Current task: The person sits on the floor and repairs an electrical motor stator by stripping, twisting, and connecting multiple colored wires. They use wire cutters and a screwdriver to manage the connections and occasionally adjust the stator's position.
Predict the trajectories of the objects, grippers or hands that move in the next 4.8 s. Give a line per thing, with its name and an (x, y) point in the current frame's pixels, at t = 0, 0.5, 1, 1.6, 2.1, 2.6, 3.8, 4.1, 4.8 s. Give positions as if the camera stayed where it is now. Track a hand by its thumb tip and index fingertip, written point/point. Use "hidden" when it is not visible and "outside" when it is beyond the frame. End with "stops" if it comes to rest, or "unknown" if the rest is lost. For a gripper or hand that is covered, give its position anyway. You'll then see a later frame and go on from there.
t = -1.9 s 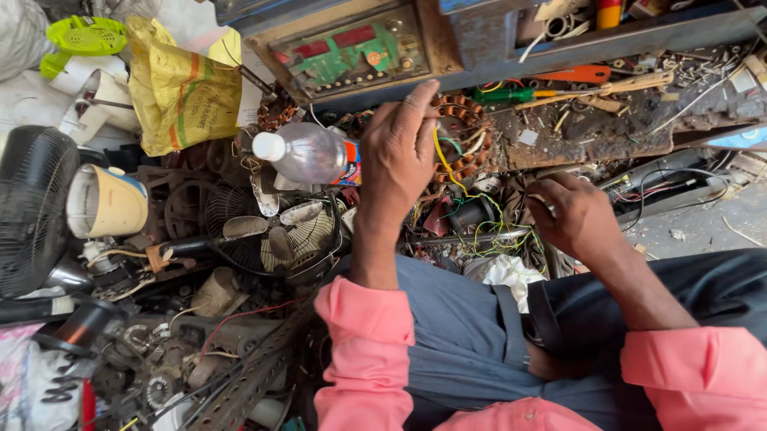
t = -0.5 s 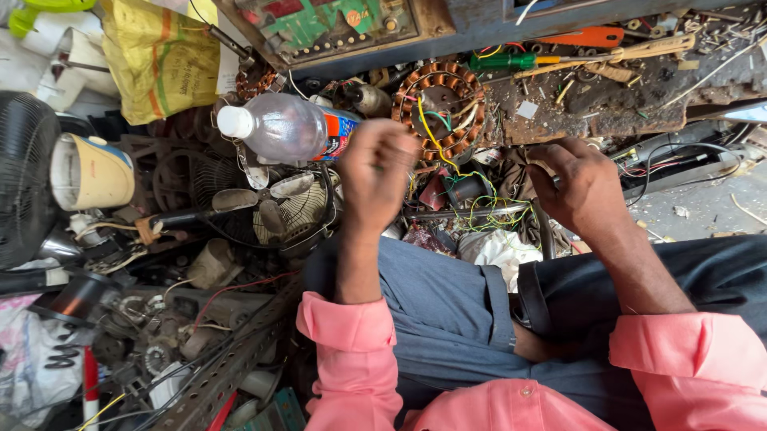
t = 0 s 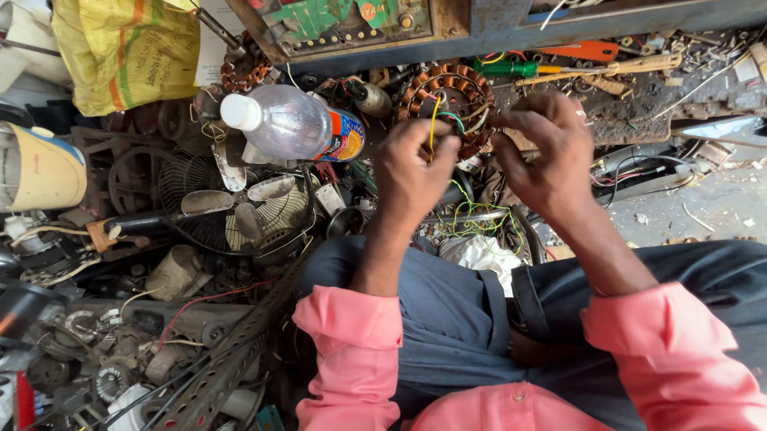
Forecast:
copper-wound motor stator: (446, 108) (447, 106) (444, 105) (444, 107) (440, 107) (433, 110) (429, 117) (430, 120) (397, 152)
short green wire: (451, 117) (450, 125) (444, 125) (448, 129) (429, 111) (417, 114) (398, 120) (389, 122) (481, 202)
yellow lead wire: (433, 126) (427, 117) (426, 121) (420, 121) (417, 124) (414, 124) (397, 126) (397, 123) (384, 166)
left hand: (452, 138)/(444, 127) (440, 128)/(438, 123) (439, 130)/(436, 125) (427, 130)/(425, 128) (428, 134)/(429, 130) (417, 147)/(414, 144) (390, 141)/(387, 141) (383, 142)/(387, 149) (450, 201)/(450, 188)
right hand: (498, 140)/(503, 122) (474, 128)/(477, 107) (449, 140)/(454, 113) (458, 132)/(466, 112) (441, 137)/(442, 116) (428, 136)/(431, 119) (433, 138)/(437, 124) (436, 140)/(441, 126) (455, 243)/(462, 211)

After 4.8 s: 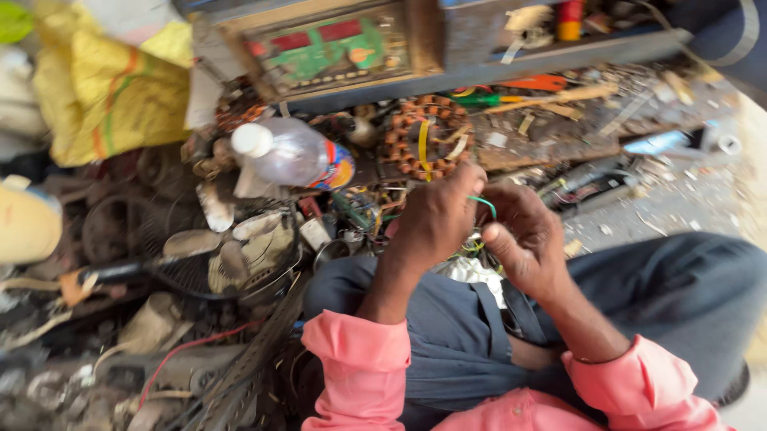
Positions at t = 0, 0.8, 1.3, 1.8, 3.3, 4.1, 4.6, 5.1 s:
copper-wound motor stator: (427, 138) (427, 138) (427, 138) (427, 138) (427, 138) (439, 133) (447, 134) (442, 140)
short green wire: (484, 204) (564, 340) outside (584, 369) hidden hidden hidden hidden
yellow lead wire: (423, 146) (423, 146) (423, 146) (423, 146) (423, 146) (426, 134) (441, 122) (433, 128)
left hand: (476, 187)/(475, 177) (479, 272)/(481, 264) (552, 377)/(556, 354) (553, 363)/(556, 355) (417, 169)/(407, 160) (426, 149)/(416, 135) (433, 132)/(427, 129) (428, 139)/(416, 132)
right hand: (486, 222)/(486, 197) outside outside (606, 393)/(615, 387) unknown

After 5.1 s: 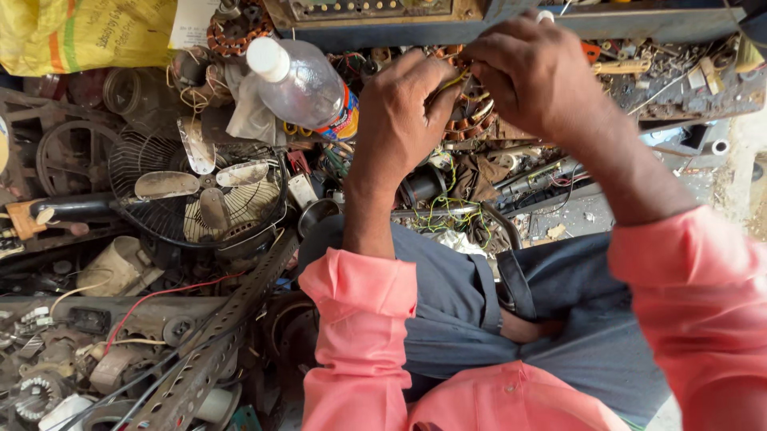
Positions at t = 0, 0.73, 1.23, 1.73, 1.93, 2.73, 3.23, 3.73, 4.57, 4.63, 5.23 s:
yellow lead wire: (455, 80) (471, 98) stops
left hand: (459, 86)/(448, 75) (428, 97)/(416, 89) (445, 101)/(438, 82) (457, 91)/(453, 75) (458, 88)/(457, 68) (462, 109)/(457, 100) (466, 97)/(451, 76) (466, 96)/(452, 81) (461, 94)/(451, 94) (461, 94)/(450, 94) (439, 69)/(430, 63)
right hand: (482, 70)/(476, 58) (472, 65)/(476, 55) (463, 83)/(475, 47) (503, 32)/(502, 38) (519, 71)/(513, 69) (512, 88)/(514, 56) (480, 80)/(482, 55) (479, 77)/(481, 59) (504, 60)/(482, 61) (501, 64)/(482, 60) (592, 73)/(590, 79)

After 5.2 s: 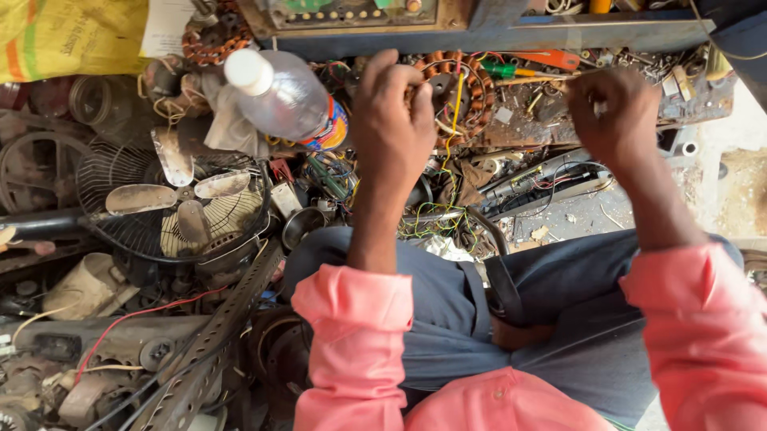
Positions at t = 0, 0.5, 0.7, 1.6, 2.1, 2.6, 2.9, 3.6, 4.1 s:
copper-wound motor stator: (455, 96) (455, 96) (455, 96) (455, 96) (455, 96) (455, 96) (455, 96) (474, 92) (468, 99)
left hand: (426, 82)/(416, 77) (559, 185)/(562, 183) (561, 191)/(559, 190) (603, 141)/(609, 124) (554, 129)/(539, 104) (709, 101)/(720, 68) (443, 121)/(441, 106) (428, 104)/(416, 91) (445, 114)/(425, 84)
right hand: (575, 85)/(573, 91) (614, 131)/(615, 126) (691, 125)/(687, 118) (715, 103)/(710, 100) (697, 112)/(694, 110) (687, 115)/(684, 112) (643, 130)/(648, 120) (495, 109)/(500, 62) (513, 68)/(507, 52)

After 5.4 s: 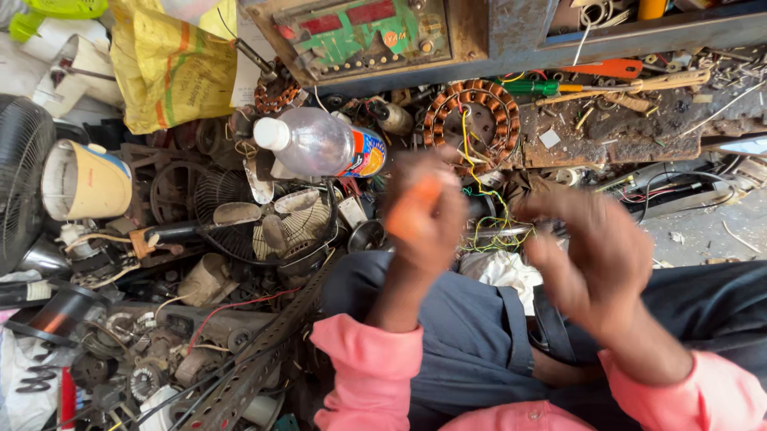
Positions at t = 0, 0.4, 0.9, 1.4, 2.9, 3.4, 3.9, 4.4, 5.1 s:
yellow lead wire: (466, 144) (466, 144) (466, 144) (466, 144) (467, 121) (464, 133) (480, 157) stops
orange-handled scissors: (417, 204) (414, 132) (415, 130) (454, 153) (466, 184) (400, 159) (410, 157) (419, 147) (422, 155)
left hand: (453, 165)/(448, 148) (447, 118)/(439, 110) (448, 115)/(442, 110) (465, 131)/(457, 112) (467, 162)/(466, 131) (428, 133)/(421, 124) (440, 130)/(433, 123) (444, 126)/(441, 121) (448, 127)/(444, 117)
right hand: (522, 222)/(536, 201) (470, 127)/(471, 92) (464, 127)/(466, 102) (469, 125)/(465, 103) (472, 120)/(469, 107) (468, 120)/(476, 112) (473, 112)/(480, 115) (471, 98)/(472, 98) (473, 123)/(480, 114)

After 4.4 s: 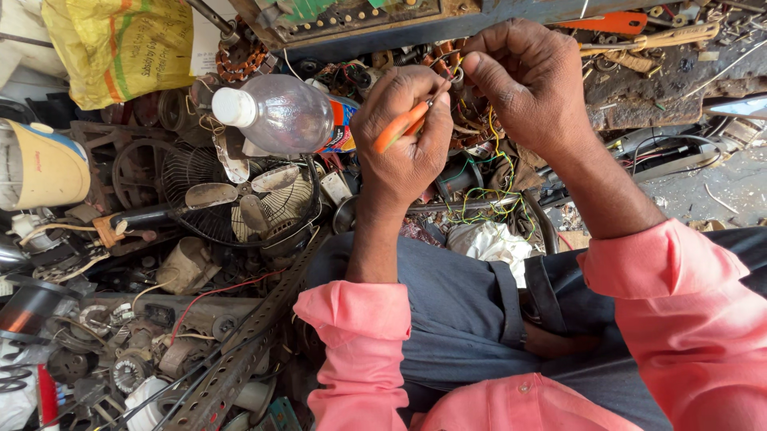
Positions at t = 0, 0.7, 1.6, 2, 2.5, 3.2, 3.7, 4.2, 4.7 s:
orange-handled scissors: (413, 116) (417, 126) (408, 120) (397, 115) (341, 113) (380, 85) (423, 87) (422, 89) (407, 86)
left hand: (441, 91)/(438, 85) (446, 92)/(443, 80) (430, 94)/(423, 85) (424, 97)/(417, 92) (380, 102)/(373, 88) (404, 102)/(405, 108) (445, 119)/(440, 111) (445, 121)/(450, 111) (430, 108)/(428, 102)
right hand: (469, 58)/(470, 58) (473, 87)/(481, 76) (468, 88)/(446, 79) (454, 96)/(444, 80) (447, 96)/(451, 67) (475, 53)/(477, 50) (474, 50)/(460, 62) (476, 40)/(472, 59) (494, 73)/(500, 71)

